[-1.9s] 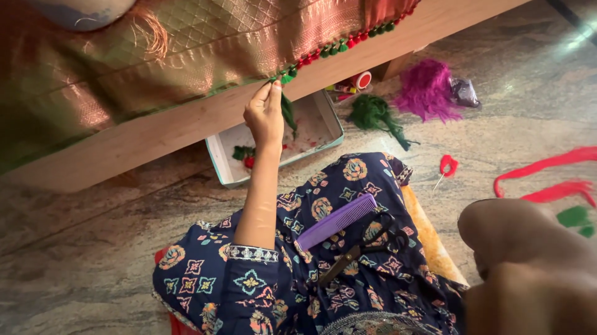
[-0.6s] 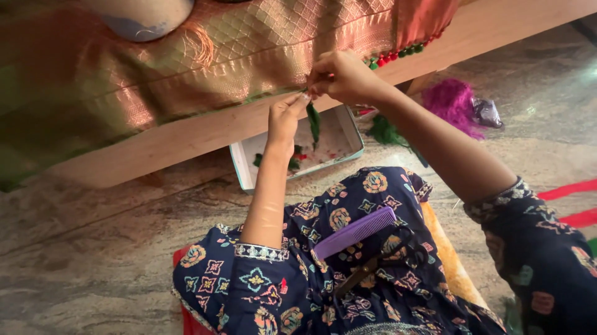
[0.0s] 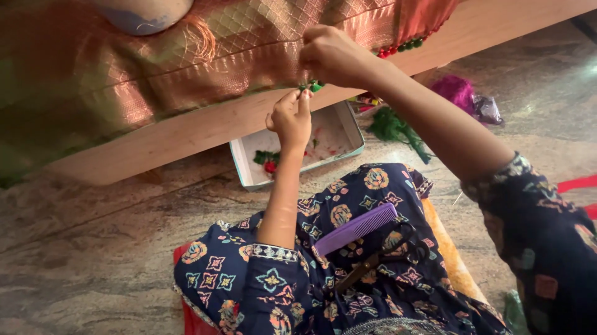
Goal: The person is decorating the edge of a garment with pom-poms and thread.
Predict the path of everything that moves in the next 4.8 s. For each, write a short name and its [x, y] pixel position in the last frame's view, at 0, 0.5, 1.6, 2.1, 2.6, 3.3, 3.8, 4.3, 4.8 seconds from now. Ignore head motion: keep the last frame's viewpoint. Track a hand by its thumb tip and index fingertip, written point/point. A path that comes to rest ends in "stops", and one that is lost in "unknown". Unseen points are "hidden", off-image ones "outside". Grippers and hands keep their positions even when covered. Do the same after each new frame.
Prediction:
green thread bundle with needle: [305, 87] [294, 93] [292, 92] [293, 95] [307, 121] [310, 115] [302, 95] [310, 127] [322, 126]
green and copper silk saree with tassels: [222, 60] [218, 61] [213, 64] [210, 67] [211, 67] [224, 66] [229, 65] [226, 66] [230, 67]
left hand: [306, 92]/[309, 95] [298, 97]/[297, 98] [295, 95]/[299, 95] [296, 98]/[295, 98] [294, 97]/[301, 95] [301, 97]/[305, 97] [301, 98]/[304, 97] [300, 99]/[303, 97] [312, 94]/[306, 99]
right hand: [308, 67]/[307, 67] [276, 87]/[277, 88] [296, 87]/[291, 84] [278, 86]/[279, 84] [303, 99]/[297, 91] [291, 81]/[286, 78] [303, 87]/[300, 83] [319, 99]/[317, 94] [313, 98]/[312, 95]

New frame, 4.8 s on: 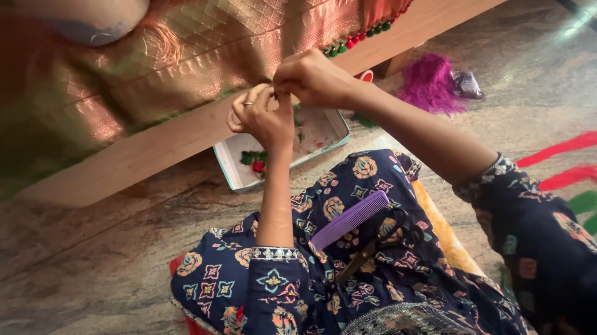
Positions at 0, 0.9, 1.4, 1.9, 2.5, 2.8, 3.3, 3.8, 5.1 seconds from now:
green thread bundle with needle: [297, 115] [294, 105] [293, 105] [291, 109] [296, 107] [296, 112] [291, 104] stops
left hand: [283, 85]/[278, 90] [280, 84]/[279, 87] [282, 84]/[279, 72] [276, 78]/[276, 75] [279, 79]/[276, 78] [276, 77]/[279, 81] [271, 77]/[274, 82] [269, 78]/[266, 84] [270, 79]/[268, 78]
right hand: [283, 88]/[281, 85] [289, 76]/[284, 77] [287, 73]/[285, 76] [286, 80]/[289, 79] [286, 82]/[284, 74] [284, 85]/[289, 71] [287, 82]/[292, 79] [292, 79]/[293, 79] [287, 74]/[284, 67]

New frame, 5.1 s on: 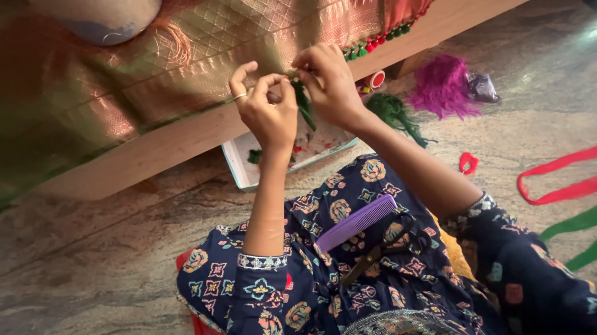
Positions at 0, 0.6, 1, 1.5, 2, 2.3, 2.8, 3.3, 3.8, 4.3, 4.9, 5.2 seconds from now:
black-handled scissors: [375, 254] [375, 254] [375, 254] [375, 254] [374, 250] [379, 255] [396, 232] [369, 139] [357, 125] [355, 125] [367, 102] [355, 86]
green thread bundle with needle: [302, 102] [301, 100] [307, 99] [305, 102] [309, 88] [309, 110] [300, 94] [303, 116] [295, 114] [292, 102] [297, 110] [291, 113]
left hand: [284, 78]/[281, 77] [277, 77]/[276, 79] [275, 69]/[295, 79] [271, 62]/[284, 81] [303, 75]/[292, 73] [301, 75]/[286, 87] [283, 86]/[286, 93] [276, 91]/[280, 90] [277, 93]/[278, 96] [275, 93]/[275, 95] [285, 86]/[291, 93] [285, 90]/[294, 91]
right hand: [301, 74]/[299, 67] [302, 76]/[303, 75] [305, 62]/[308, 63] [303, 67]/[305, 67] [367, 244]/[370, 233] [387, 259]/[381, 251] [428, 246]/[426, 227] [382, 160]/[395, 170] [371, 144]/[382, 154] [373, 149]/[384, 155] [401, 134]/[421, 125] [402, 120]/[401, 96]

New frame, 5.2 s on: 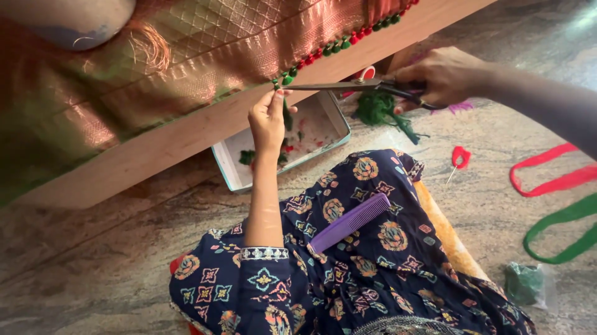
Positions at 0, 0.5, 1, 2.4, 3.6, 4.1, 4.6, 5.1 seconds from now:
black-handled scissors: [359, 86] [343, 76] [343, 78] [374, 246] hidden [369, 291] stops
green thread bundle with needle: [287, 114] [287, 117] [288, 125] [275, 128] [285, 258] stops
green and copper silk saree with tassels: [191, 65] [191, 65] [191, 65] [191, 65] [191, 65] [182, 75] stops
left hand: [280, 90]/[289, 91] [279, 94]/[290, 91] [279, 95]/[290, 94] [265, 103]/[277, 101] [266, 124]/[262, 130] [258, 91]/[263, 88] [274, 94]/[275, 89] [273, 91]/[272, 87]
right hand: [402, 118]/[399, 93] [386, 101]/[392, 77] [388, 103]/[399, 78] [409, 263]/[415, 240] outside [292, 171]/[288, 173] [298, 82]/[296, 74] [288, 93]/[293, 80]

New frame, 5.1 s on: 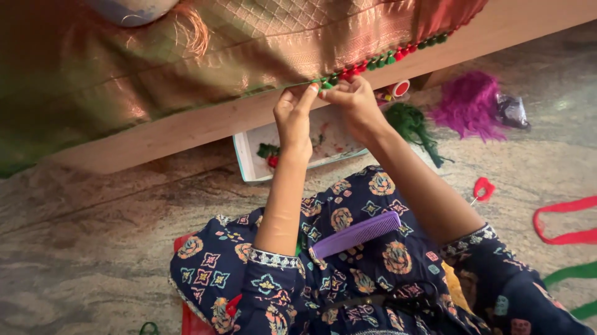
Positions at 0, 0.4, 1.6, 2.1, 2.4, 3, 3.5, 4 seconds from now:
green and copper silk saree with tassels: [229, 54] [226, 56] [234, 51] [239, 46] [241, 43] [239, 47] stops
left hand: [313, 86]/[312, 82] [299, 87]/[301, 87] [316, 83]/[324, 78] [333, 95]/[338, 94] [324, 82]/[328, 79] [337, 100]/[339, 93] [298, 85]/[308, 80] [313, 81]/[320, 79]
right hand: [327, 90]/[334, 78] [319, 86]/[315, 83] [379, 72]/[370, 73] [432, 41]/[423, 42] [428, 43]/[419, 47] [428, 46]/[421, 50] [348, 77]/[345, 74] [384, 72]/[380, 71]

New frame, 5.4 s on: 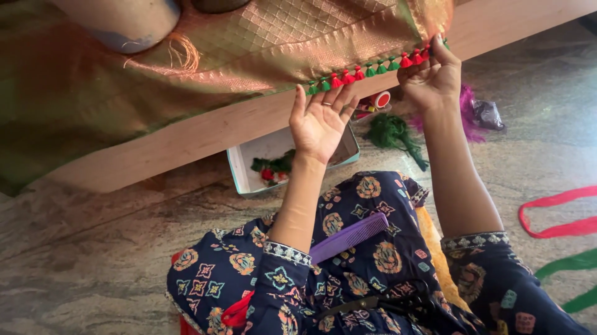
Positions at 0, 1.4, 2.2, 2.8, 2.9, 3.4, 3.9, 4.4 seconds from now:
red thread bundle: [237, 311] [237, 311] [237, 311] [235, 307] [228, 313] [159, 325] [236, 306] [333, 282]
green and copper silk saree with tassels: [222, 63] [213, 60] hidden hidden hidden hidden hidden [139, 108]
left hand: [295, 87]/[331, 81] [291, 87]/[295, 87] [186, 220]/[201, 195] [229, 331]/[224, 324] [227, 328]/[225, 324] [153, 313]/[150, 309] [259, 284]/[253, 274] [306, 254]/[310, 244]
right hand: [440, 36]/[431, 38] [431, 43]/[422, 49] [350, 158]/[350, 156] [286, 313]/[278, 305] [283, 300]/[277, 293] [225, 331]/[218, 320] [267, 276]/[260, 267] [314, 248]/[308, 238]

